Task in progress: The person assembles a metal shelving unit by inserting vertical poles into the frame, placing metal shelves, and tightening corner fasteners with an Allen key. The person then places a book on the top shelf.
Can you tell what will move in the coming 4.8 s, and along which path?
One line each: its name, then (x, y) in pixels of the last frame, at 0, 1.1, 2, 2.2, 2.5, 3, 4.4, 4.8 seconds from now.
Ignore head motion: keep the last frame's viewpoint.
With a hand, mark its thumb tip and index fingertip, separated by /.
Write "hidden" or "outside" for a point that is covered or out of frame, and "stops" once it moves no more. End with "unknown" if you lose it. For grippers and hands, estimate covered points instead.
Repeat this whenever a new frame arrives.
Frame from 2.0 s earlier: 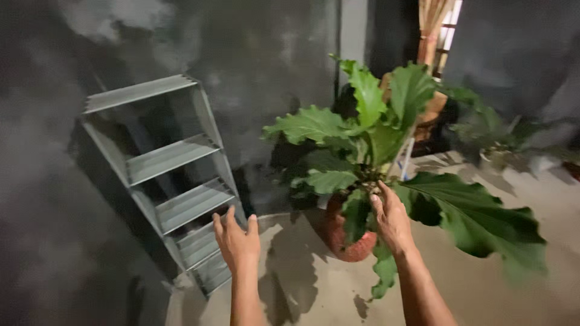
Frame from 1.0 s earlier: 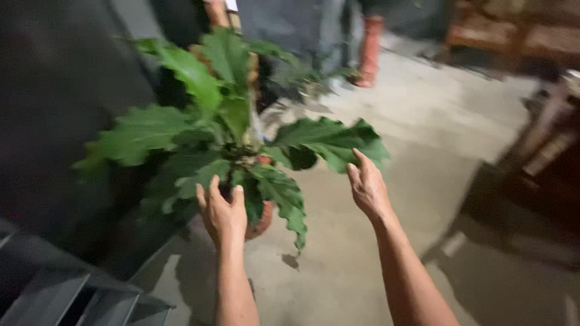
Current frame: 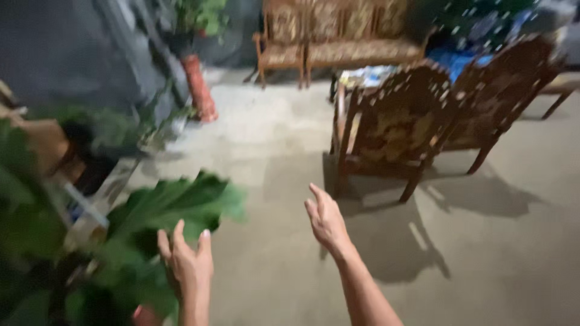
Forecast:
left hand: (206, 233)/(179, 221) (311, 107)/(298, 98) (296, 59)/(285, 55) (297, 54)/(288, 49) (295, 46)/(287, 41) (293, 38)/(289, 34) (319, 15)/(318, 14) (331, 24)/(331, 23)
right hand: (308, 201)/(314, 185) (367, 105)/(374, 98) (328, 54)/(332, 50) (324, 50)/(327, 46) (320, 44)/(323, 41) (313, 42)/(317, 41) (336, 23)/(340, 23) (341, 29)/(346, 31)

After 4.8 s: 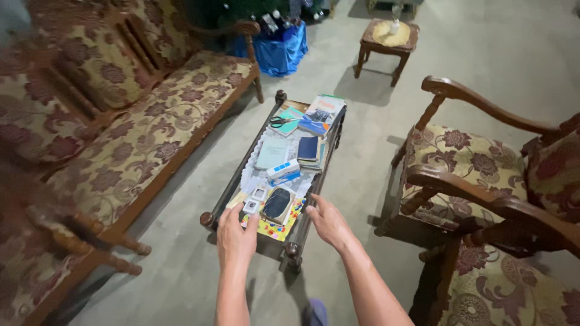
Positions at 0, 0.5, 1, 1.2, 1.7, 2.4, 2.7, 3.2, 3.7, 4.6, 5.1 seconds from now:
worn dark-covered book: (277, 205) (277, 205) (277, 205) (288, 219) (296, 209) (295, 210) (288, 204) (296, 173) (376, 170) outside outside
left hand: (256, 215)/(239, 204) (250, 181)/(241, 177) (272, 196)/(269, 197) (277, 202)/(271, 201) (284, 192)/(277, 195) (281, 187)/(276, 201) (280, 182)/(286, 194) (280, 151)/(304, 163) (346, 141)/(381, 157) outside unknown
right hand: (308, 208)/(314, 194) (296, 182)/(302, 178) (298, 208)/(301, 211) (297, 214)/(303, 214) (300, 204)/(302, 205) (296, 188)/(303, 195) (288, 181)/(300, 183) (290, 137)/(298, 139) (390, 162)/(384, 162) outside unknown

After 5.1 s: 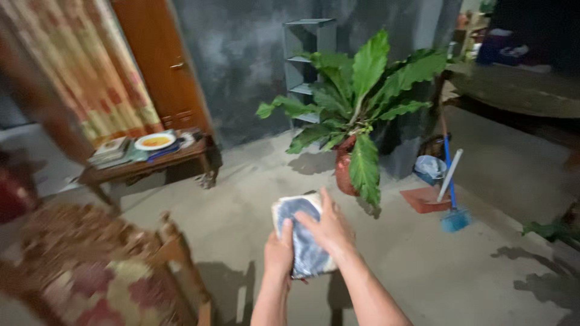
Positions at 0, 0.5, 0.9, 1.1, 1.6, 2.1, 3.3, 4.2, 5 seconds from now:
worn dark-covered book: (305, 236) (287, 189) (268, 152) (270, 132) (273, 82) (262, 58) (272, 35) (302, 15) (320, 5)
left hand: (287, 220)/(292, 226) (277, 177)/(282, 184) (249, 150)/(259, 149) (253, 127)/(257, 137) (263, 71)/(268, 80) (256, 59)/(260, 64) (268, 36)/(271, 40) (297, 17)/(300, 19) (317, 4)/(318, 7)
right hand: (298, 216)/(326, 187) (282, 164)/(283, 144) (284, 140)/(295, 137) (282, 120)/(285, 119) (279, 83)/(281, 85) (266, 55)/(265, 57) (271, 31)/(278, 36) (302, 15)/(306, 19) (321, 3)/(327, 5)

